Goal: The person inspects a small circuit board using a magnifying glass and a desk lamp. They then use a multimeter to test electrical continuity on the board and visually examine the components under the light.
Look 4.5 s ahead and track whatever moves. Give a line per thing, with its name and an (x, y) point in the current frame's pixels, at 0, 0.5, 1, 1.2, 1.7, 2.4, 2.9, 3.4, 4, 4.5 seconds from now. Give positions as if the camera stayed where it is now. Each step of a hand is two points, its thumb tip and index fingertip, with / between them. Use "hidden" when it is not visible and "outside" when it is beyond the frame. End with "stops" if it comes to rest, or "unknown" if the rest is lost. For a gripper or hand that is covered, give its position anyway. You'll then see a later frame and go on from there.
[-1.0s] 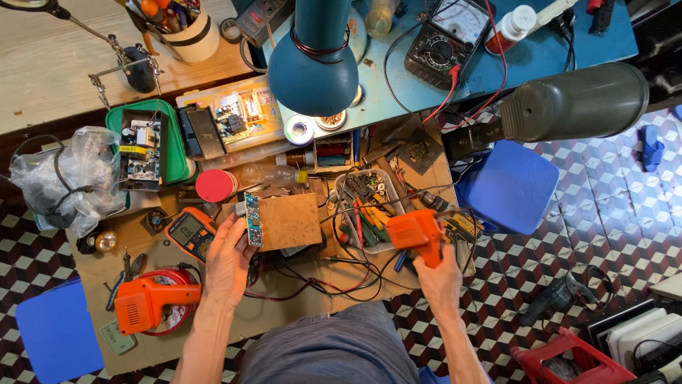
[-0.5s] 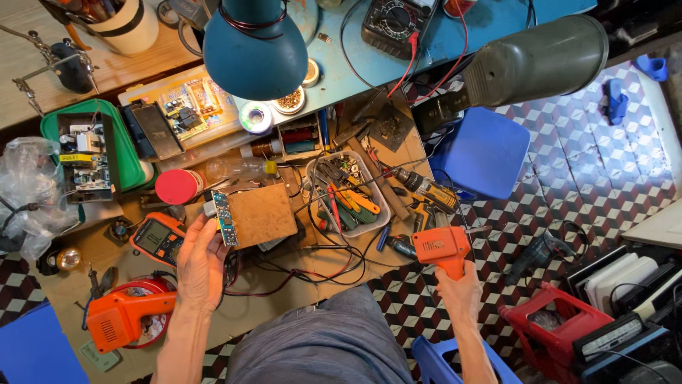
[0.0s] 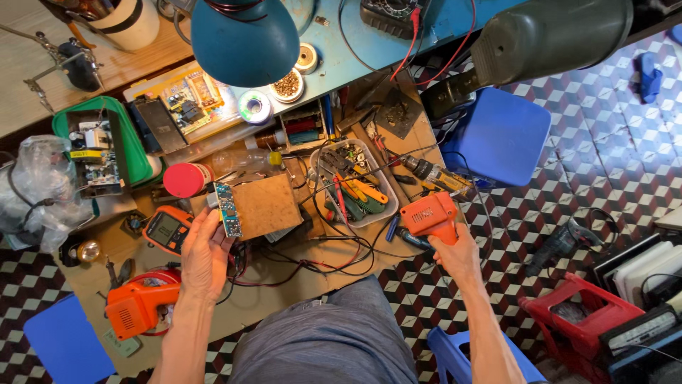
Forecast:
small blue circuit board: (228, 210) (223, 209) (220, 214) (219, 215) (224, 213) (221, 220) (221, 221) (217, 222) (229, 207) (244, 180)
orange soldering gun: (430, 215) (415, 216) (423, 217) (418, 219) stops
left hand: (212, 214)/(216, 200) (205, 214)/(215, 201) (203, 219)/(214, 206) (204, 218)/(213, 204) (207, 218)/(217, 206) (202, 222)/(213, 212) (203, 224)/(214, 213) (198, 227)/(210, 216) (216, 215)/(225, 200) (219, 186)/(236, 164)
right hand: (430, 237)/(442, 234) (425, 236)/(436, 219) (429, 235)/(442, 216) (425, 237)/(437, 216) (369, 208)/(368, 197) (273, 181)/(284, 174) (277, 178)/(289, 181) (284, 187)/(295, 189) (302, 204)/(297, 195) (287, 203)/(279, 185)

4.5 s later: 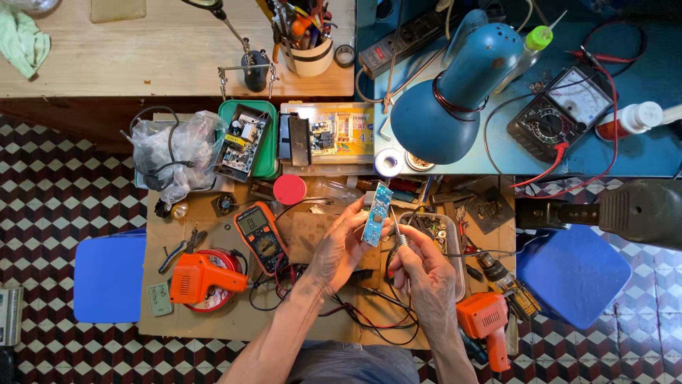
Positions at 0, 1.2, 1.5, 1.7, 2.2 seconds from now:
small blue circuit board: (377, 214) (397, 184) (393, 188) stops
slim metal-tipped soldering iron: (402, 242) (417, 216) (419, 217) (417, 220) (415, 222)
left hand: (360, 212)/(371, 197) (396, 198)/(391, 178) (396, 202)/(384, 180) (394, 204)/(380, 183) (391, 203)/(381, 185)
right hand: (405, 250)/(399, 230) (416, 213)/(407, 195) (417, 213)/(403, 197) stops

